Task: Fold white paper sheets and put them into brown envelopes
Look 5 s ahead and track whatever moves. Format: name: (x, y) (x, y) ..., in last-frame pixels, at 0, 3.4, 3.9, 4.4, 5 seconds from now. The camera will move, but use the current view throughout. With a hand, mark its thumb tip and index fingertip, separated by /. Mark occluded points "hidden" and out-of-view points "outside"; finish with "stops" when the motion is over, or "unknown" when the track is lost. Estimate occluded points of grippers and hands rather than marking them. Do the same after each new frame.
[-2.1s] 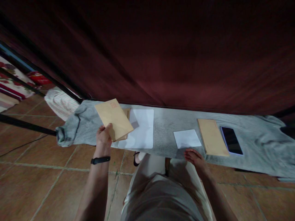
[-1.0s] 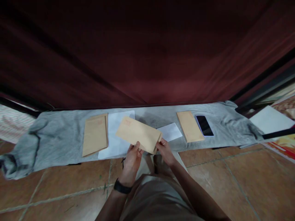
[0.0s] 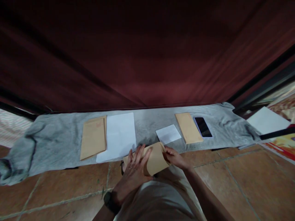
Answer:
brown envelope: (147, 160) (163, 174) (152, 159) (140, 149) (136, 143)
left hand: (152, 177)/(150, 150) (156, 181)/(167, 164) (150, 168)/(157, 151) (141, 157)/(146, 139) (138, 153)/(140, 133)

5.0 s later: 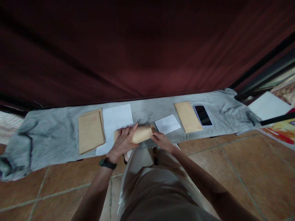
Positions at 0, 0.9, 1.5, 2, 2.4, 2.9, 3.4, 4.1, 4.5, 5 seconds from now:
left hand: (137, 144)/(137, 125) (138, 144)/(138, 124) (138, 145)/(137, 125) (153, 148)/(156, 133) (158, 144)/(163, 137) (158, 145)/(165, 139) (159, 145)/(164, 138) (162, 145)/(166, 136) (162, 145)/(166, 136) (164, 138)/(159, 125)
right hand: (151, 137)/(151, 140) (155, 140)/(154, 131) (172, 127)/(174, 120) (161, 134)/(158, 127) (168, 130)/(170, 122) (169, 125)/(173, 116) (170, 125)/(174, 115) (171, 124)/(175, 118) (174, 122)/(174, 121) (179, 131)/(177, 127)

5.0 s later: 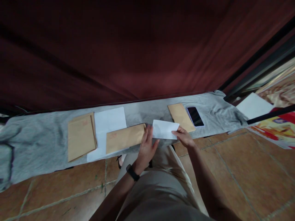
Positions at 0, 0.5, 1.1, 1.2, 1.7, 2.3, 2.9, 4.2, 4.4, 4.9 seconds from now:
brown envelope: (126, 138) (126, 138) (127, 138) (128, 138) (128, 137) (128, 136) (128, 136) (131, 137) (132, 136) (134, 136)
folded white paper: (165, 130) (161, 138) (162, 132) (162, 132) (162, 132) (162, 130) (157, 133) (153, 134) (152, 134) hidden
left hand: (157, 140)/(152, 127) (153, 137)/(153, 136) (139, 144)/(137, 127) (137, 146)/(135, 127) (135, 146)/(135, 125) (136, 145)/(135, 124) (136, 144)/(135, 125) (138, 145)/(140, 126) (138, 145)/(140, 126) (140, 144)/(143, 126)
right hand: (172, 132)/(170, 129) (168, 140)/(165, 137) (168, 135)/(167, 133) (168, 135)/(166, 133) (168, 135)/(167, 133) (168, 132)/(166, 131) (164, 134)/(164, 135) (153, 132)/(157, 138) (152, 133)/(153, 138) (152, 135)/(149, 138)

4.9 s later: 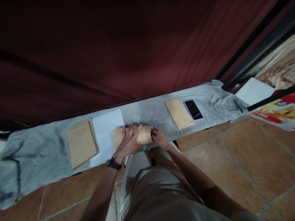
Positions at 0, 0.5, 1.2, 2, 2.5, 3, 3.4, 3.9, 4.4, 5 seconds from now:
brown envelope: (133, 137) (134, 136) (136, 135) (140, 123) (146, 118) stops
left hand: (141, 144)/(141, 126) (141, 144)/(141, 125) (142, 144)/(143, 125) (143, 137)/(137, 124) (150, 131)/(148, 128) (146, 131)/(144, 126) (146, 132)/(143, 127) (144, 134)/(142, 128) (154, 137)/(154, 130) (153, 138)/(154, 132)
right hand: (151, 134)/(149, 137) (153, 132)/(151, 133) (154, 131)/(154, 134) (157, 130)/(158, 131) (155, 130)/(156, 131) (157, 131)/(159, 132) (160, 134)/(158, 129) (159, 135)/(153, 130) (156, 134)/(152, 129) (150, 122)/(147, 117)

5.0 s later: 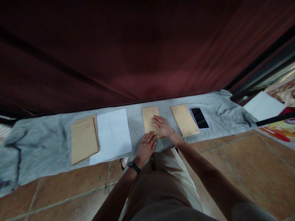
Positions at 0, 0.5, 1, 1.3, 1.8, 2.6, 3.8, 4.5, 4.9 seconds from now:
right hand: (155, 125)/(152, 120) (156, 123)/(154, 117) (162, 141)/(158, 136) (163, 138)/(159, 136) (162, 136)/(161, 135) (162, 135)/(161, 135) (159, 146)/(157, 137) (161, 145)/(160, 136) (157, 145)/(155, 136)

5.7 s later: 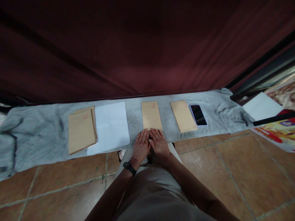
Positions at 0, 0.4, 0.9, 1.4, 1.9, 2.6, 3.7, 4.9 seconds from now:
left hand: (148, 142)/(149, 132) (150, 142)/(149, 132) (160, 135)/(158, 125) (161, 124)/(158, 115) (149, 118)/(145, 111) (146, 131)/(142, 122) (152, 131)/(150, 127) (156, 143)/(155, 134)
right hand: (150, 140)/(149, 132) (152, 138)/(151, 130) (157, 138)/(154, 129) (156, 138)/(154, 131) (155, 138)/(154, 129) (155, 137)/(155, 129) (156, 130)/(150, 131) (157, 143)/(154, 133)

